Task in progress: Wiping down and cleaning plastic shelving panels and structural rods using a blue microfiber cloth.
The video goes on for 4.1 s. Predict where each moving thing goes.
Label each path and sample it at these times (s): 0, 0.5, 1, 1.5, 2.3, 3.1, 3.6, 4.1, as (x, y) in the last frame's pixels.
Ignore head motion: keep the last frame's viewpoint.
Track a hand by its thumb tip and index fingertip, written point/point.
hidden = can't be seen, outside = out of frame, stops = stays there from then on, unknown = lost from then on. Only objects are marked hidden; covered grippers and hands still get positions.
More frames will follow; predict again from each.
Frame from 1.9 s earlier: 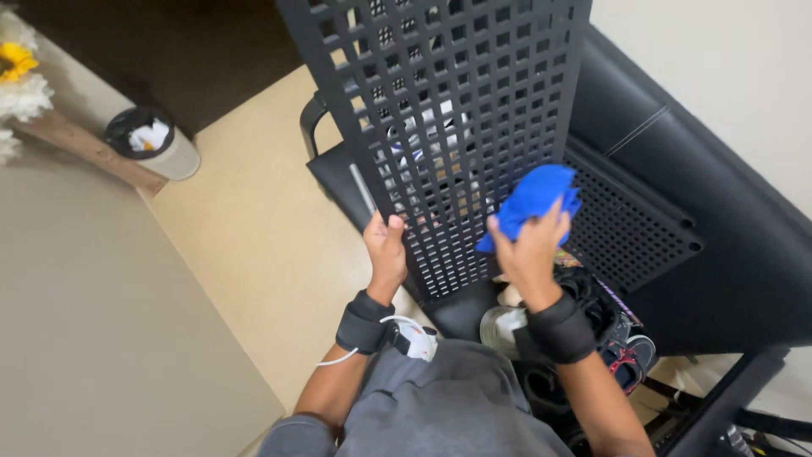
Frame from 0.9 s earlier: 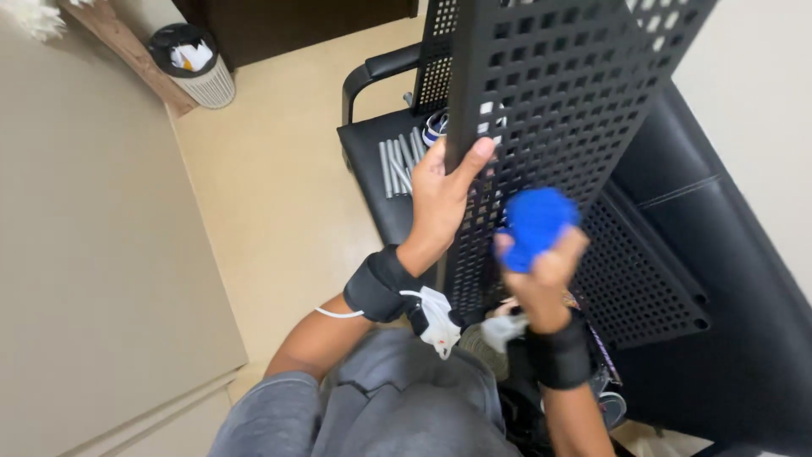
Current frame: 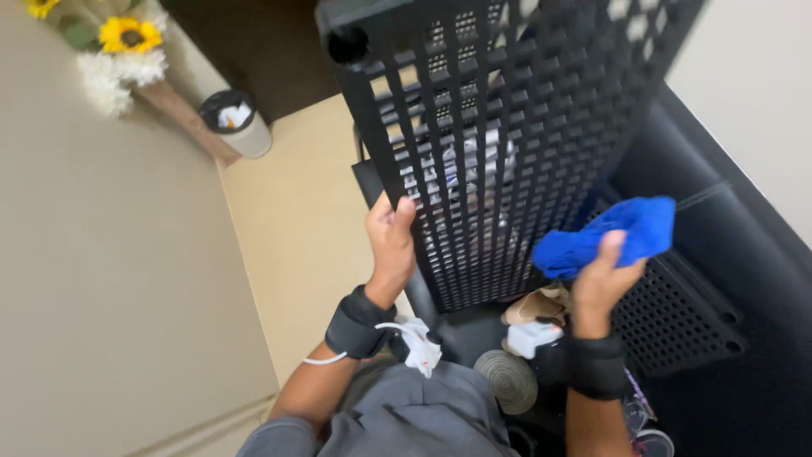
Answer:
black perforated shelf panel: (507, 146) (568, 210) (602, 196) (619, 208) (583, 205) (507, 232) (526, 207) (513, 227)
blue microfiber cloth: (606, 236) (620, 289) (567, 247) (578, 253) (548, 265) (550, 312) (534, 250) (595, 233)
left hand: (406, 199)/(418, 185) (475, 189)/(490, 175) (505, 212)/(508, 205) (511, 258)/(507, 235) (499, 274)/(478, 262) (395, 225)/(419, 209) (429, 224)/(451, 222) (428, 239)/(452, 235)
right hand: (614, 232)/(644, 219) (683, 253)/(641, 272) (507, 269)/(543, 227) (516, 263)/(585, 225) (543, 236)/(558, 230) (613, 269)/(603, 242) (499, 251)/(566, 222) (559, 226)/(608, 196)

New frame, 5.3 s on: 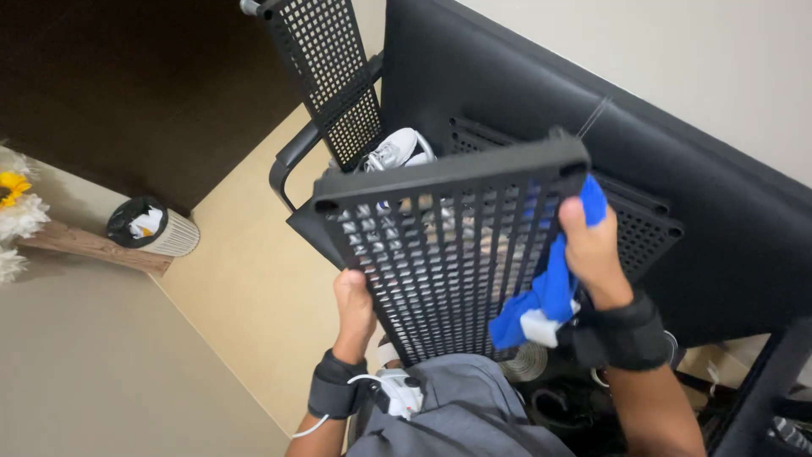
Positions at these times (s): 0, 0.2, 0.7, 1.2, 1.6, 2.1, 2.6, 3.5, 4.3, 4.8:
black perforated shelf panel: (450, 260) (438, 269) (406, 274) (421, 252) (447, 240) (453, 247) (434, 251) (380, 278) (322, 253) (349, 155)
blue microfiber cloth: (548, 282) (540, 292) (477, 284) (502, 266) (534, 208) (466, 259) (488, 266) (410, 332) (474, 146) (316, 222)
left hand: (354, 274)/(384, 263) (339, 283)/(366, 267) (327, 245)/(319, 222) (384, 215)/(346, 207) (418, 208)/(379, 199) (427, 219)/(389, 211) (399, 224)/(368, 217) (368, 292)/(338, 276) (282, 344)/(235, 305) (287, 309)/(237, 274)
right hand: (570, 200)/(557, 172) (554, 239)/(544, 196) (470, 298)/(465, 265) (529, 243)/(549, 273) (530, 232)/(531, 212) (438, 257)/(431, 222) (498, 268)/(495, 240) (413, 333)/(410, 324) (508, 160)/(491, 105) (393, 201)/(419, 149)

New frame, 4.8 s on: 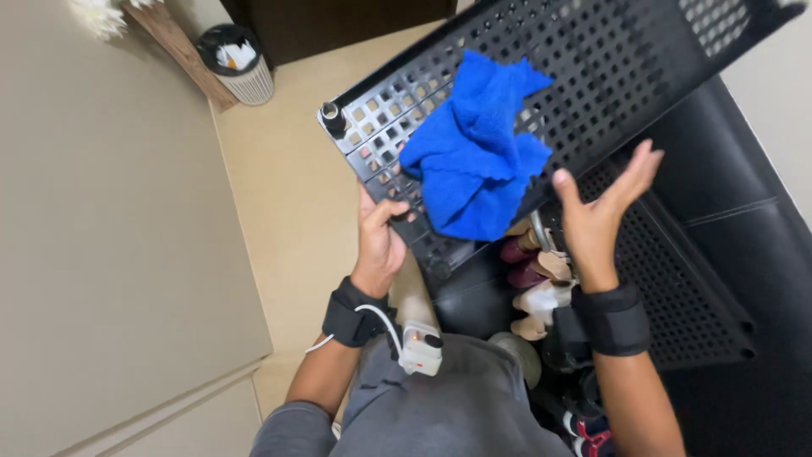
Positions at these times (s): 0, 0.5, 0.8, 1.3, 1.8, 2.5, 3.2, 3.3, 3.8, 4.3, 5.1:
black perforated shelf panel: (558, 108) (591, 115) (586, 148) (540, 148) (484, 135) (467, 140) (477, 136) (477, 135) (497, 122) (499, 132) (580, 131)
blue microfiber cloth: (477, 150) (544, 174) (536, 214) (503, 249) (502, 230) (471, 249) (511, 239) (485, 256) (500, 199) (574, 171) (543, 191)
left hand: (402, 209)/(373, 150) (370, 185)/(389, 156) (393, 162)/(425, 166) (442, 179)/(457, 181) (407, 160)/(427, 158) (401, 168)/(417, 161) (411, 171)/(428, 168) (414, 171)/(429, 169) (428, 173)/(444, 171) (435, 182)/(445, 178) (482, 200)/(481, 191)
right hand: (558, 176)/(634, 143) (578, 215)/(610, 170) (571, 250)/(603, 201) (566, 243)/(601, 200) (495, 282)/(476, 256) (467, 291)/(456, 243) (504, 274)/(497, 253) (490, 288)/(472, 261) (481, 257)/(465, 221) (571, 200)/(578, 178) (506, 214)/(526, 176)

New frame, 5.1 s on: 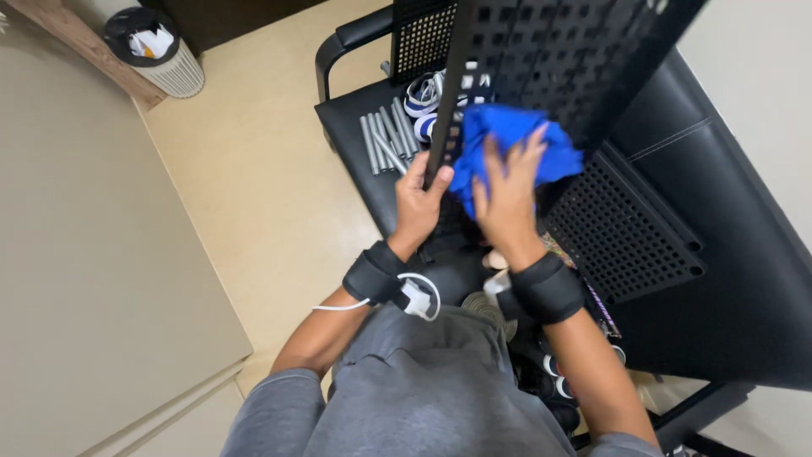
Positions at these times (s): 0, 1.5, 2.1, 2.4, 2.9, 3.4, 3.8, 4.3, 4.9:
black perforated shelf panel: (539, 83) (448, 184) (468, 135) (474, 132) (484, 144) (457, 146) (449, 160) (462, 164) (457, 160)
blue microfiber cloth: (510, 150) (474, 226) (477, 207) (486, 144) (459, 140) (446, 217) (486, 175) (419, 179) (465, 203)
left hand: (450, 167)/(448, 159) (394, 187)/(375, 140) (427, 101)/(416, 80) (441, 122)/(433, 95) (428, 139)/(425, 108) (415, 109)/(410, 115) (405, 126)/(410, 134) (408, 136)/(415, 146) (420, 134)/(421, 143)
right hand: (476, 178)/(491, 136) (492, 183)/(492, 175) (500, 175)/(505, 176) (533, 131)/(529, 130) (435, 166)/(439, 133) (446, 198)/(453, 191) (480, 161)/(497, 144) (410, 188)/(412, 162) (485, 190)/(490, 179)

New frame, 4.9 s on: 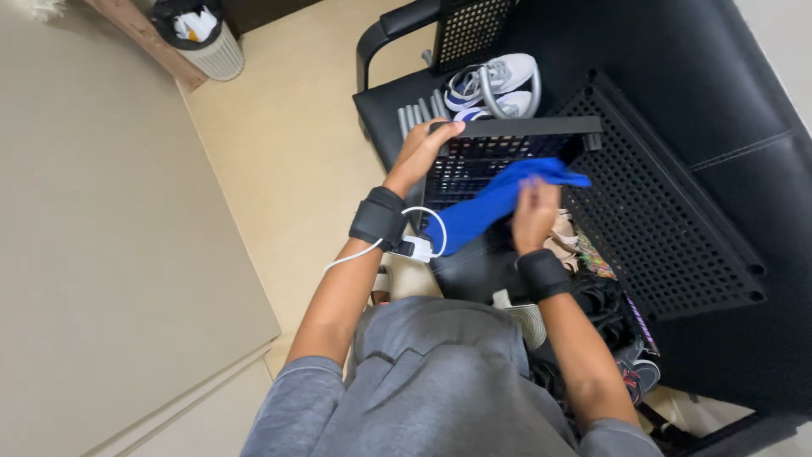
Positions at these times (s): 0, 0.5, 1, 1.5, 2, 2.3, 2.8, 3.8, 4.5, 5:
black perforated shelf panel: (495, 155) (499, 166) (478, 159) (482, 135) (467, 154) (456, 168) (470, 162) stops
blue microfiber cloth: (501, 199) (553, 162) (495, 189) (462, 188) (485, 203) (505, 214) (484, 233) (475, 240) (467, 240) (477, 238)
left hand: (459, 127)/(459, 136) (458, 141)/(456, 149) (429, 135)/(427, 146) (424, 131)/(419, 144) (432, 185)/(422, 144) (392, 199)/(390, 162) (422, 206)/(419, 165) (422, 206)/(421, 163) (428, 210)/(424, 168) (431, 202)/(426, 161)
right hand: (523, 187)/(528, 175) (516, 175)/(531, 163) (483, 187)/(512, 169) (444, 198)/(452, 192) (494, 205)/(501, 205) (495, 229)/(492, 226) (449, 241)/(453, 236) (434, 252)/(442, 249) (448, 219)/(455, 219) (466, 238)/(472, 235)

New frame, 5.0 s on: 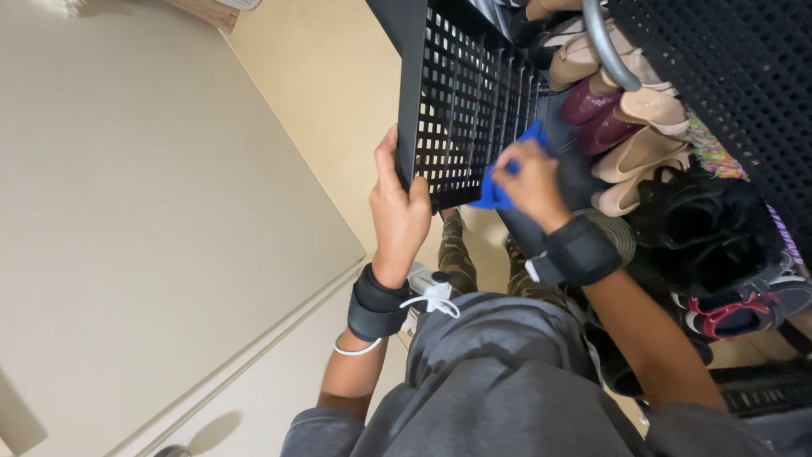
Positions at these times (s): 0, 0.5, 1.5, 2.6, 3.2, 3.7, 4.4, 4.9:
black perforated shelf panel: (467, 108) (458, 96) (465, 114) (504, 55) (501, 40) (431, 49) (474, 11) outside
blue microfiber cloth: (510, 171) (482, 123) (500, 133) (492, 145) (517, 156) (625, 122) (607, 117) (508, 130)
left hand: (412, 175)/(391, 124) (409, 178)/(389, 128) (403, 188)/(390, 129) (442, 128)/(424, 57) (453, 110)/(452, 108) (281, 28)/(335, 21) (339, 66)/(384, 66) (381, 83)/(388, 73)
right hand: (495, 173)/(502, 169) (509, 142)/(513, 132) (486, 110)/(499, 84) (456, 161)/(464, 142) (473, 151)/(492, 140) (619, 107)/(611, 82) (630, 167)/(620, 144) (655, 247)/(647, 222)

